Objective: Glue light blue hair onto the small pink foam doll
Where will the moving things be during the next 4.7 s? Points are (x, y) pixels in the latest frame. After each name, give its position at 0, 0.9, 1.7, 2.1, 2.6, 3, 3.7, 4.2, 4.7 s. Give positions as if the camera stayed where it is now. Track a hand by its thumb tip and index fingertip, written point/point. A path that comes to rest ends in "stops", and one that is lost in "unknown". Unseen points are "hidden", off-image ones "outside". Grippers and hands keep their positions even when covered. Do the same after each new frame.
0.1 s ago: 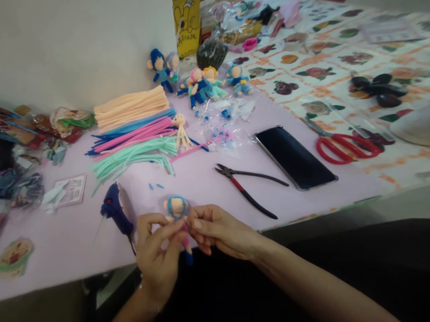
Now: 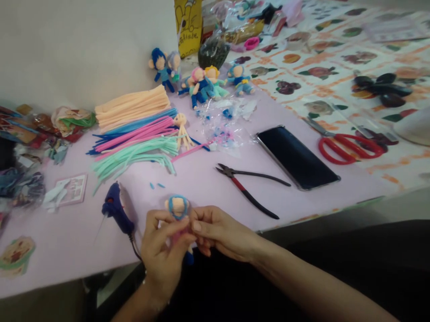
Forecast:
small pink doll with light blue hair: (181, 225) (178, 227) (179, 227) (179, 228) (180, 225) (179, 226) (174, 249) (168, 238) (162, 224)
short light blue pipe cleaner piece: (161, 185) (161, 185) (161, 185) (161, 185) (161, 185) (161, 185) (161, 185) (159, 184) (163, 221)
left hand: (189, 230)/(189, 221) (153, 224)/(161, 234) (170, 256)/(183, 239) (155, 236)/(156, 224) (174, 216)/(162, 194) (174, 222)/(163, 199) (168, 250)/(168, 214) (156, 240)/(151, 218) (159, 239)/(147, 208)
right hand: (191, 223)/(195, 232) (184, 226)/(178, 221) (189, 230)/(193, 241) (228, 130)/(228, 132) (211, 168)/(202, 166) (175, 212)/(175, 196) (175, 248)/(161, 226) (164, 186)/(162, 185) (175, 217)/(175, 227)

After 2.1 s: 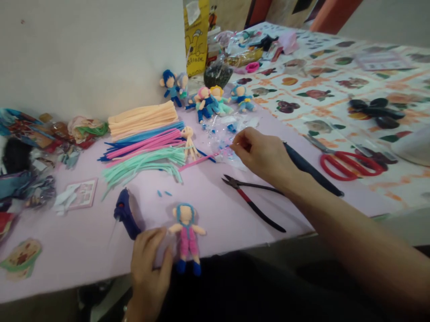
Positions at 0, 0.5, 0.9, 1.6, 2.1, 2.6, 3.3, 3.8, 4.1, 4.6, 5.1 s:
small pink doll with light blue hair: (187, 236) (187, 234) (186, 235) (184, 256) (176, 246) (170, 230) (173, 232) (176, 231) (175, 234) (171, 237) (170, 237)
short light blue pipe cleaner piece: (168, 193) (168, 193) (168, 193) (168, 193) (166, 192) (175, 226) (176, 244) (173, 244) (172, 245) (171, 249) (171, 248)
left hand: (163, 243)/(165, 231) (181, 224)/(169, 202) (181, 230)/(170, 207) (178, 257)/(176, 222) (165, 247)/(158, 225) (168, 245)/(155, 215) (178, 252)/(160, 221) (171, 243)/(161, 224) (160, 235)/(159, 221) (168, 238)/(165, 224) (167, 240)/(167, 225)
right hand: (234, 144)/(234, 147) (218, 179)/(209, 177) (182, 221)/(182, 204) (185, 254)/(171, 232) (171, 194)/(169, 194) (186, 223)/(187, 233) (189, 239)/(182, 248) (186, 246)/(174, 252) (190, 245)/(183, 252) (182, 241)/(181, 254) (184, 243)/(184, 258)

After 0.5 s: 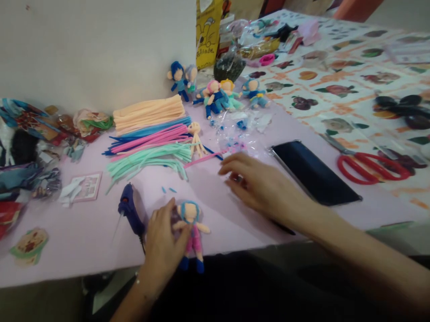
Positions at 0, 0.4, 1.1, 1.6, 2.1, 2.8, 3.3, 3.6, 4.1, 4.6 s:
small pink doll with light blue hair: (192, 233) (191, 234) (189, 255) (181, 244) (176, 229) (179, 231) (181, 230) (181, 233) (177, 236) (176, 236)
short light blue pipe cleaner piece: (173, 190) (173, 190) (173, 190) (171, 189) (181, 225) (182, 243) (179, 244) (178, 244) stops
left hand: (186, 222)/(174, 200) (185, 228)/(175, 204) (183, 256)/(181, 220) (169, 245)/(163, 222) (173, 243)/(160, 212) (183, 251)/(165, 219) (176, 241)/(165, 221) (165, 233)/(164, 218) (173, 237)/(170, 222) (173, 239)/(172, 222)
right hand: (227, 178)/(217, 176) (186, 219)/(187, 202) (190, 254)/(176, 231) (176, 191)/(174, 191) (192, 223)/(193, 233) (195, 240)/(187, 248) (192, 245)/(180, 251) (196, 245)/(189, 252) (187, 240)/(187, 254) (190, 243)/(189, 258)

